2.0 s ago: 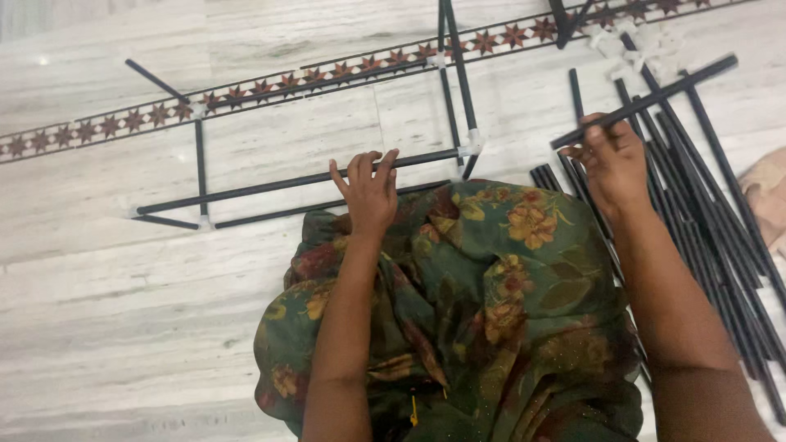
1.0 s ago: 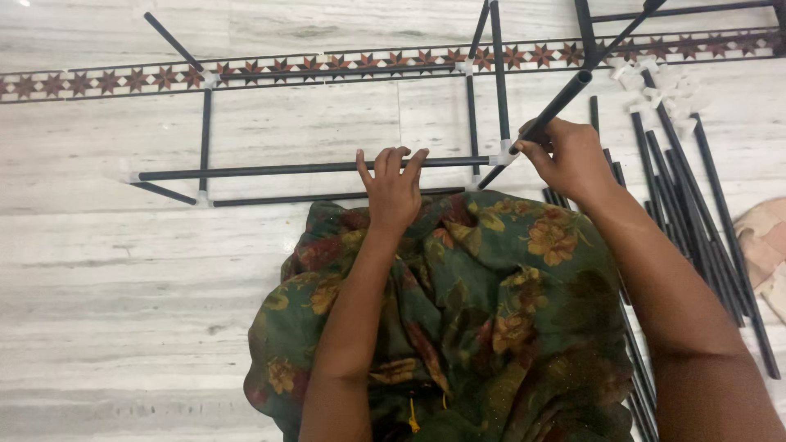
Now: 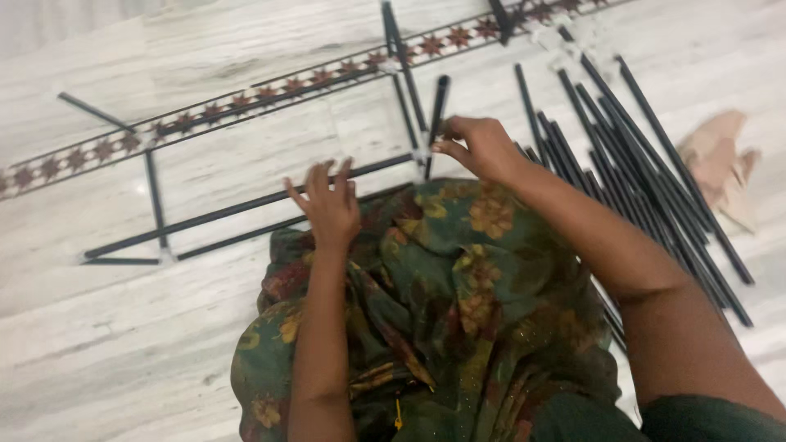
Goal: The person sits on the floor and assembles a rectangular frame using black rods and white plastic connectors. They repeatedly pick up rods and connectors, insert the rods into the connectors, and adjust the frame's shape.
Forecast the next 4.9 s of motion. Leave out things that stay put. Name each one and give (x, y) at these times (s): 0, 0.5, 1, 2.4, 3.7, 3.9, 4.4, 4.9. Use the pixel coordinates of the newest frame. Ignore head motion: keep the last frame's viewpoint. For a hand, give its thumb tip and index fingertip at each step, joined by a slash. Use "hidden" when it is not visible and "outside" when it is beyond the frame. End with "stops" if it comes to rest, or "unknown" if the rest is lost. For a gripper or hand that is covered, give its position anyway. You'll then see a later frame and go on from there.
short black rod: hidden hidden hidden (527, 19) outside outside outside outside
left hand: (354, 180)/(349, 159) (363, 186)/(347, 160) (370, 188)/(353, 162) (260, 430)/(261, 436) (400, 177)/(400, 156) (400, 176)/(401, 154) (411, 176)/(402, 156) (389, 169)/(377, 152)
right hand: (444, 139)/(454, 124) (605, 189)/(609, 181) (585, 188)/(598, 178) (524, 3)/outside outside outside outside (703, 176)/(708, 168)

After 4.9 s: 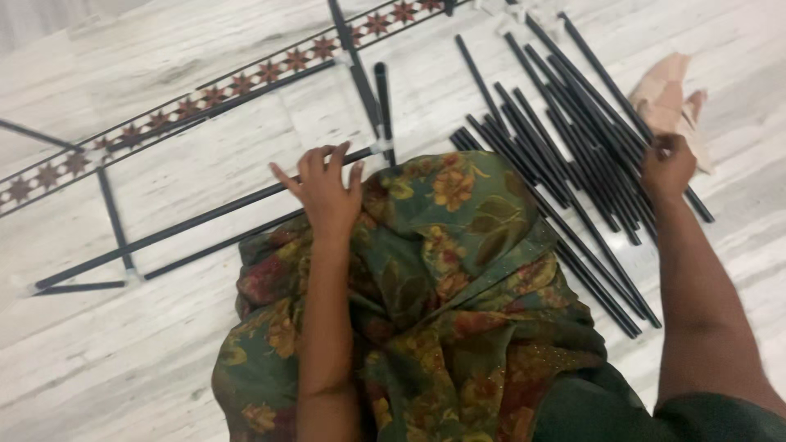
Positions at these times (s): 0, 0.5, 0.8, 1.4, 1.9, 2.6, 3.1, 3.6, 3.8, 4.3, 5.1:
short black rod: (335, 12) outside outside outside stops
white plastic connector: hidden hidden hidden (488, 84) (391, 196) (378, 200) (375, 197) (376, 181) (371, 176) (380, 53) (367, 61)
left hand: (359, 162)/(346, 147) (351, 166)/(338, 152) (367, 167)/(342, 140) (405, 177)/(398, 157) (409, 197)/(391, 166) (390, 193)/(371, 169) (382, 190)/(368, 171) (381, 184)/(370, 165) (383, 185)/(364, 157) (385, 173)/(369, 144) (373, 174)/(371, 149)
right hand: (652, 143)/(656, 135) (533, 86)/(534, 72) (496, 53)/(502, 23) (489, 101)/(496, 60) (419, 191)/(415, 173) (419, 177)/(396, 172) (406, 171)/(389, 166) (402, 169)/(396, 148) (395, 170)/(393, 144) (402, 52)/(400, 14) (388, 61)/(395, 30)

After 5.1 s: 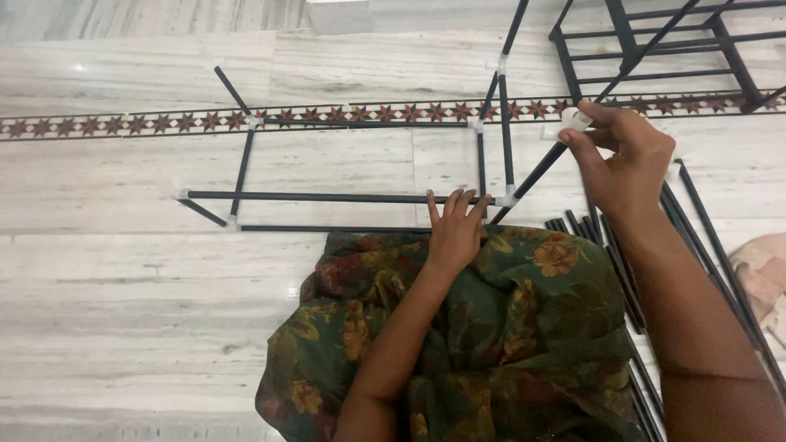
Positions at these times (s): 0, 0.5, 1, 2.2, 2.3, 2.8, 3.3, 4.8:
white plastic connector: (571, 124) (553, 129) (543, 138) stops
white plastic connector: hidden hidden hidden (625, 180) (596, 200) (526, 224) (505, 247) outside
left hand: (478, 218)/(485, 197) (476, 223)/(483, 198) (499, 232)/(485, 191) (505, 220)/(503, 197) (519, 230)/(515, 198) (508, 229)/(507, 224) (491, 214)/(519, 222) (463, 217)/(463, 207)
right hand: (563, 131)/(581, 111) (563, 142)/(584, 104) (668, 228)/(674, 222) (637, 182)/(627, 175) (609, 198)/(595, 194) (544, 232)/(543, 218) (518, 258)/(515, 233) outside

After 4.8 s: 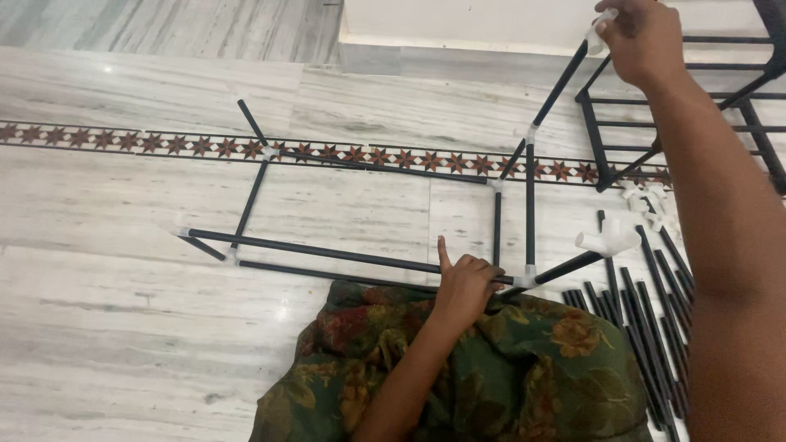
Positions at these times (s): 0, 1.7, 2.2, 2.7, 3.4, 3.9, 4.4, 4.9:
white plastic connector: (599, 29) hidden (585, 42) (586, 37) (587, 30) hidden hidden hidden
left hand: (500, 286)/(500, 275) (500, 286)/(501, 276) (504, 288)/(501, 277) (502, 287)/(500, 276) (502, 285)/(499, 275) (501, 286)/(500, 276) (504, 292)/(503, 282) (479, 297)/(474, 286)

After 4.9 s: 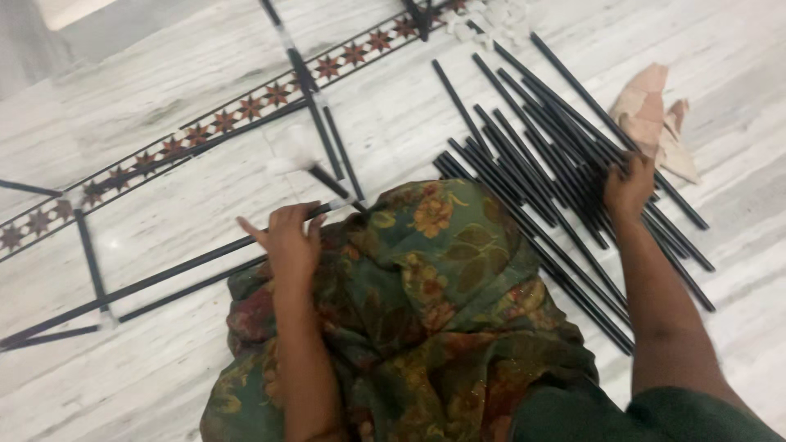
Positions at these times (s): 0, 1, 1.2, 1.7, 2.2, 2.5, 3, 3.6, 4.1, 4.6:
black rod frame with white connectors: (209, 211) (223, 198) (224, 203) (219, 210) (196, 222) (187, 228) (178, 225) (184, 218) (172, 214) (172, 219)
short black rod: (328, 182) (316, 187) (314, 191) (327, 206) (306, 215) (289, 238) (267, 236) hidden hidden hidden
short black rod: (269, 11) (276, 16) (266, 13) (280, 11) (258, 9) (266, 26) (257, 25) (256, 26) (251, 22) (260, 36)
white plastic connector: (292, 152) (282, 164) (278, 169) (295, 177) (265, 191) (234, 223) (197, 215) (196, 203) (155, 202) (153, 218)
short black rod: hidden hidden hidden hidden (373, 59) (329, 79) (306, 108) (309, 104) (312, 96) (303, 104)
left hand: (322, 216)/(313, 209) (317, 215)/(301, 201) (316, 216)/(303, 204) (354, 228)/(307, 195) (344, 215)/(273, 183) (322, 237)/(247, 198) (317, 252)/(264, 195) (283, 243)/(278, 194) (284, 256)/(277, 193) (292, 266)/(294, 203)
right hand: (617, 165)/(623, 155) (545, 174)/(553, 163) (541, 154)/(545, 144) (481, 155)/(495, 151) (433, 98)/(423, 79) (344, 64)/(334, 58) (290, 60)/(309, 51) (283, 48)/(307, 50) (284, 54)/(308, 54) (276, 75)/(291, 73)

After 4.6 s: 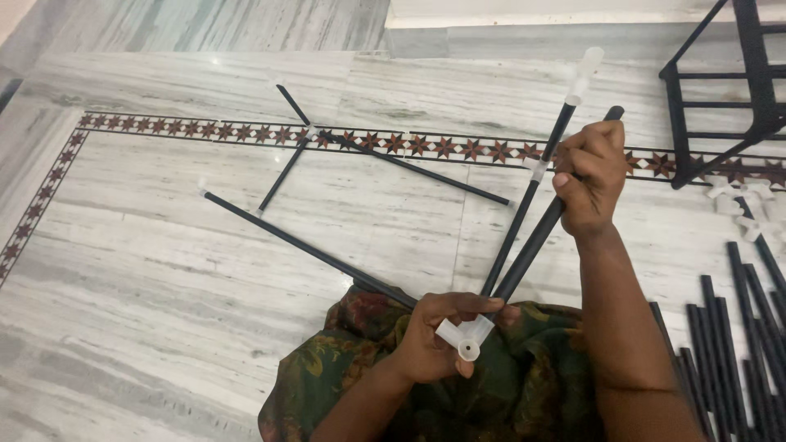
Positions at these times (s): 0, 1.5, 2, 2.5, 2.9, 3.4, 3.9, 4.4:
black rod frame with white connectors: (375, 226) (387, 220) (380, 218) (379, 219) (378, 216) (370, 224) (344, 248) (343, 247)
short black rod: (556, 133) (561, 114) hidden hidden hidden hidden hidden hidden
white plastic connector: (467, 336) (453, 330) (454, 330) (455, 330) (457, 330) (459, 321) (466, 325) (472, 330)
white plastic connector: (585, 76) (563, 67) (582, 66) (576, 67) (571, 70) (561, 71) (571, 72) (566, 78)
short black rod: (555, 211) (527, 200) (522, 193) (523, 196) (523, 198) (519, 196) (521, 206) (518, 211)
left hand: (468, 367)/(497, 301) (548, 177)/(553, 145) (537, 174)/(546, 144) (538, 174)/(546, 144) (538, 168)/(547, 141) (534, 160)/(543, 134) (390, 317)/(447, 235) (403, 320)/(471, 281)
right hand: (553, 177)/(561, 177) (592, 36)/(558, 48) (620, 31)/(588, 53) (614, 35)/(574, 62) (609, 38)/(567, 66) (597, 44)/(555, 65) (635, 50)/(558, 62) (613, 67)/(555, 77)

